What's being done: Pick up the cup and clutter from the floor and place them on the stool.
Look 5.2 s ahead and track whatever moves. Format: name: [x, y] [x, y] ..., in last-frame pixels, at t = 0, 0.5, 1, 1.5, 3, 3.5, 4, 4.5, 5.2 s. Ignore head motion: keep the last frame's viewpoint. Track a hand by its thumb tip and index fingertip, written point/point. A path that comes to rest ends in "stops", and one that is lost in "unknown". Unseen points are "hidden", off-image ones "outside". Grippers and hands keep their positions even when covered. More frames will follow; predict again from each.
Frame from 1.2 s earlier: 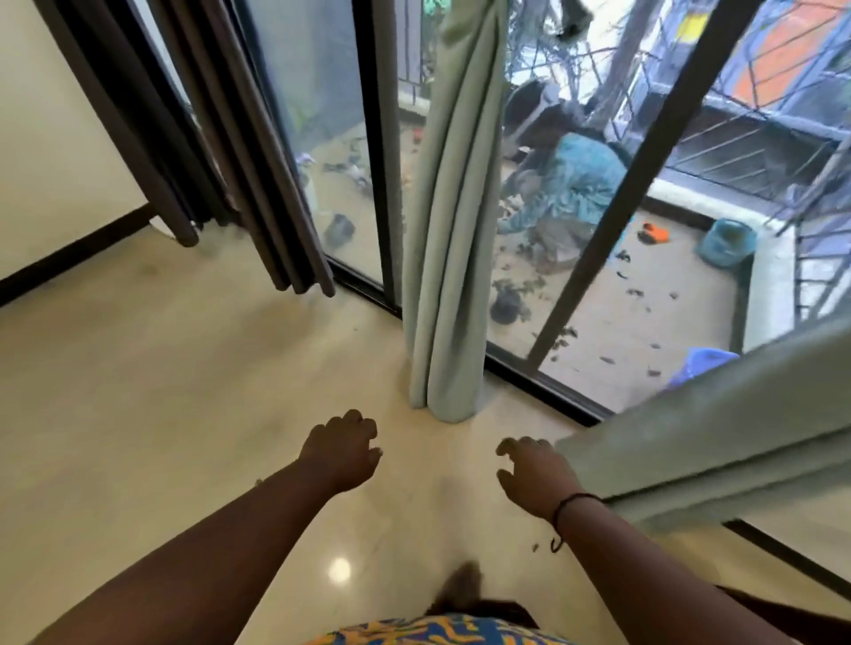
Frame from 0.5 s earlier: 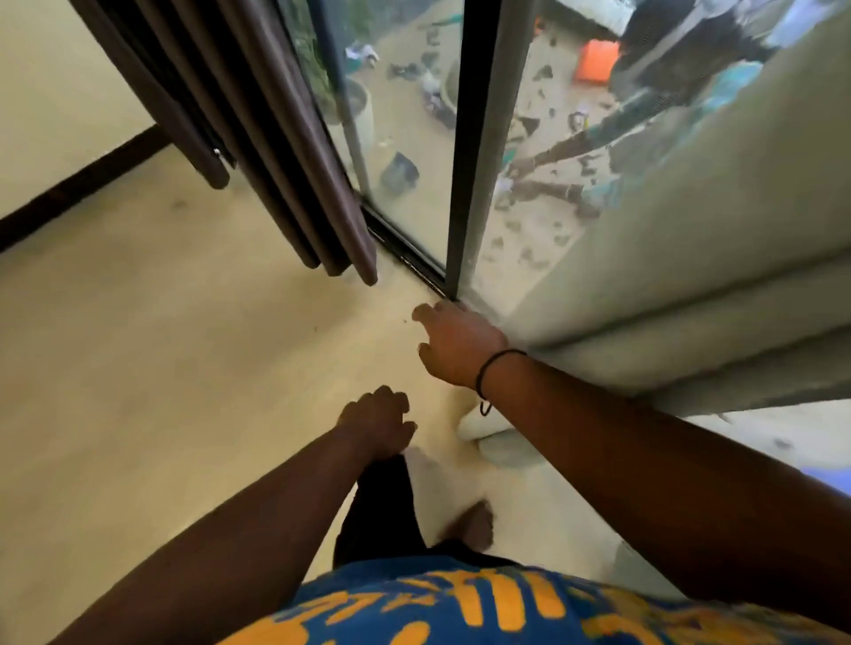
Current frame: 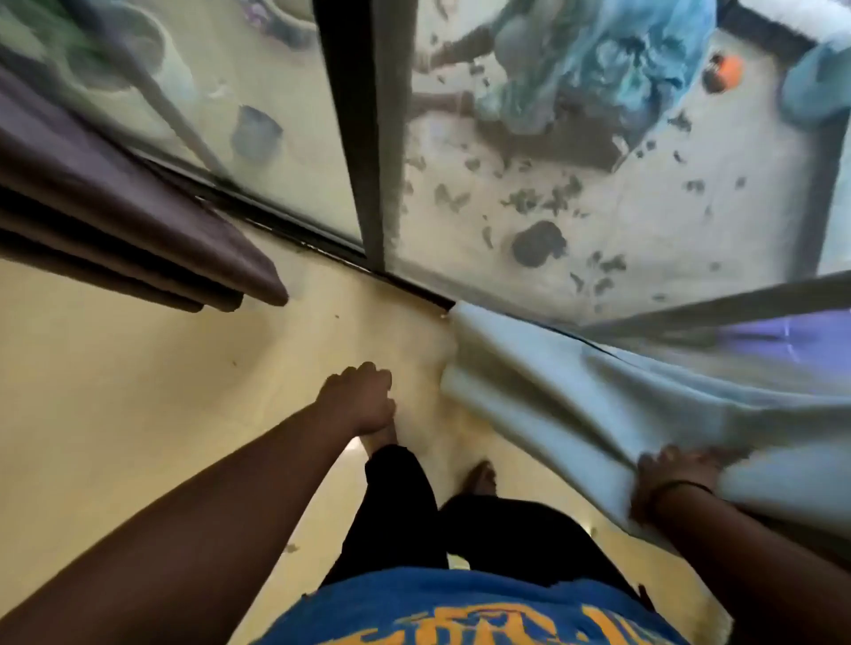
small white battery: hidden [455, 317] [455, 317] [456, 316] [411, 484] outside outside outside outside
green and black pen: hidden [497, 328] [497, 328] [489, 329] [449, 468] outside outside outside outside
pale green curtain: [638, 419] [606, 597] [565, 504] [558, 482] [628, 517] [541, 439] stops
left hand: [395, 400]/[387, 381] [441, 377]/[435, 363] [440, 347]/[436, 328] [446, 333]/[448, 315] [419, 480]/[411, 472] outside outside outside outside
right hand: [644, 473]/[644, 452] [520, 409]/[519, 404] [502, 358]/[499, 350] [501, 342]/[496, 334] [465, 459]/[458, 454] outside outside outside outside

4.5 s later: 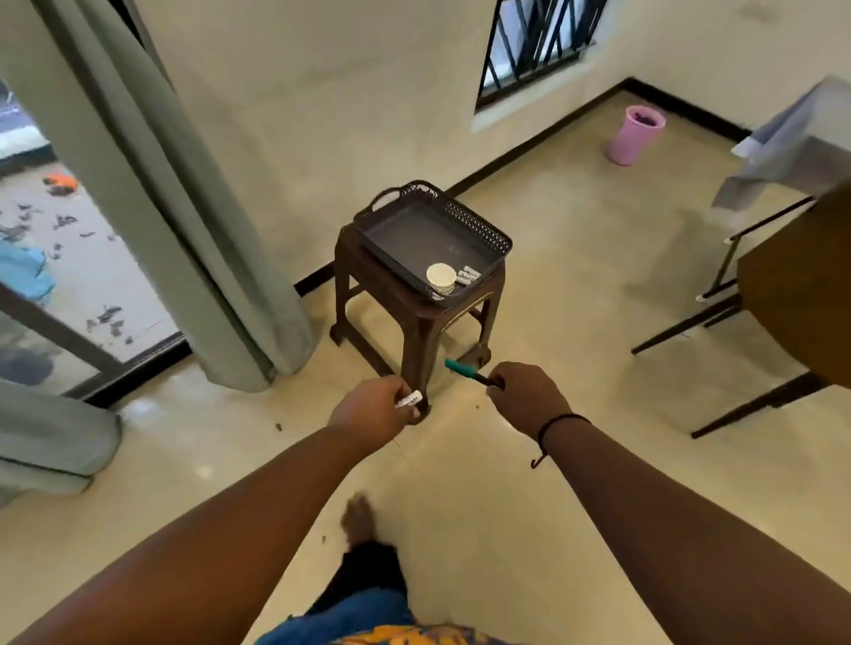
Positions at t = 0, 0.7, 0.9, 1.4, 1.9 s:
small white battery: [408, 399] [406, 257] [407, 245] [425, 251] [466, 263]
green and black pen: [475, 375] [462, 237] [461, 211] [451, 221] [469, 221]
left hand: [418, 408]/[410, 401] [410, 265]/[404, 262] [411, 249]/[406, 250] [425, 253]/[421, 254] [460, 259]/[464, 262]
right hand: [491, 382]/[489, 381] [475, 264]/[473, 267] [470, 239]/[471, 245] [462, 240]/[461, 244] [481, 245]/[478, 248]

